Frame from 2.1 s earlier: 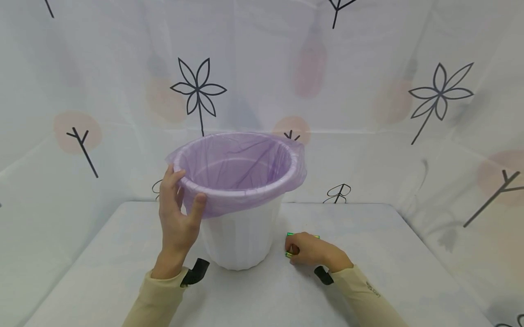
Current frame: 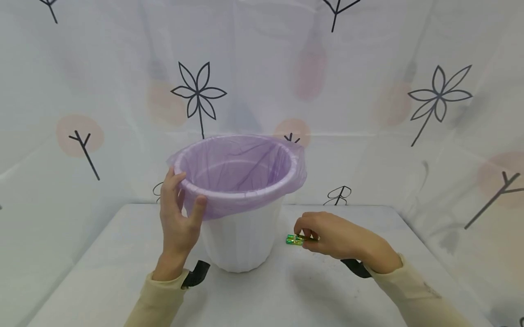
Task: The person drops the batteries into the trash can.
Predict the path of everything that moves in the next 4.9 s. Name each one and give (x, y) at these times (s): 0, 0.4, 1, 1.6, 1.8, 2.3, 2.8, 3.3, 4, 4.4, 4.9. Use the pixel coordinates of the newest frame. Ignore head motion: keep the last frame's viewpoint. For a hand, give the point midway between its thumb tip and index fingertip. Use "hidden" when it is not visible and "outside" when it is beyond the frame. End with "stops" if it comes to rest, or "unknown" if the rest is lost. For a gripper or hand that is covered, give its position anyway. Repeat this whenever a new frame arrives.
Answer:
green and gold battery: (309, 239) (309, 225) (301, 196) (278, 167) (267, 164) (254, 164) (247, 170) (246, 171) hidden hidden hidden
right hand: (309, 245) (312, 231) (305, 202) (286, 172) (276, 166) (261, 166) (256, 173) (255, 174) (255, 173) (258, 168) (277, 163)

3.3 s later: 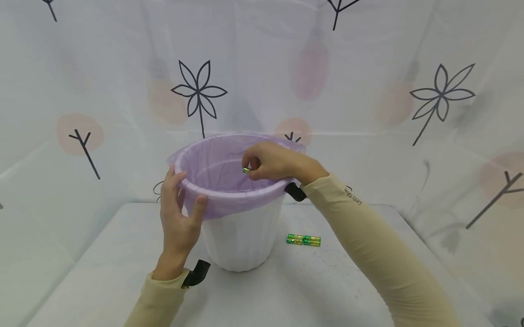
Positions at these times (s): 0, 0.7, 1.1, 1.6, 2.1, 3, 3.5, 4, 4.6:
right hand: (256, 174) (256, 172) (259, 168) (278, 163) (296, 168) (318, 198) (319, 216) (317, 232) (314, 238)

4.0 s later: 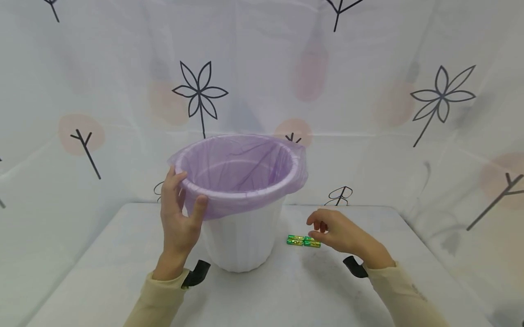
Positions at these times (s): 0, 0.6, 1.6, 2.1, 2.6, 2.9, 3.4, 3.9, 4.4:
right hand: (317, 233) (314, 239) (313, 248) (315, 250) (315, 257) (315, 257) (314, 255) (310, 253) (314, 247)

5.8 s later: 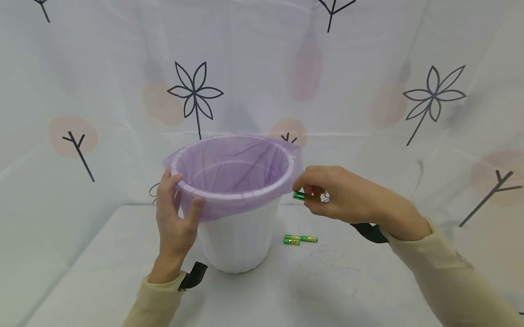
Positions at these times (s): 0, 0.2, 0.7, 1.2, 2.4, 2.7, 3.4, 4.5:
green and gold battery: (304, 196) (300, 188) (276, 172) (263, 167) (250, 167) (248, 170) hidden hidden
right hand: (309, 201) (306, 191) (287, 176) (272, 169) (260, 169) (257, 171) (257, 168) (296, 166)

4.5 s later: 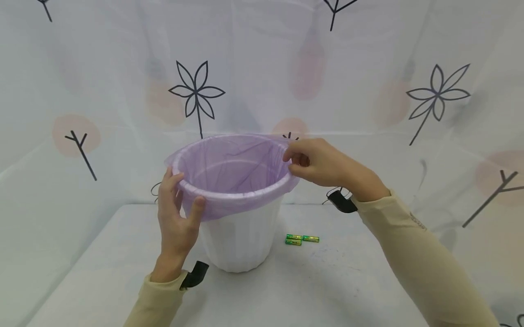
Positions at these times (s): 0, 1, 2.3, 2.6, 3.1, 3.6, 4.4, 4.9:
right hand: (298, 166) (314, 210) (315, 236) (315, 238) (315, 241) stops

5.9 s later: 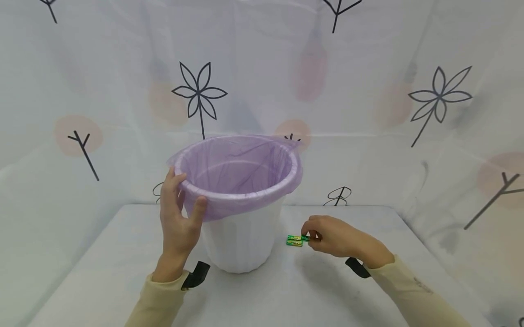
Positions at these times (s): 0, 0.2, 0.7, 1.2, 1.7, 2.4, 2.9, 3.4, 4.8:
green and gold battery: (309, 239) (310, 235) (313, 221) (311, 199) (303, 179) (268, 164) (255, 164) (250, 166) hidden
right hand: (315, 243) (316, 239) (319, 226) (318, 203) (309, 182) (279, 167) (265, 167) (259, 169) (267, 164)

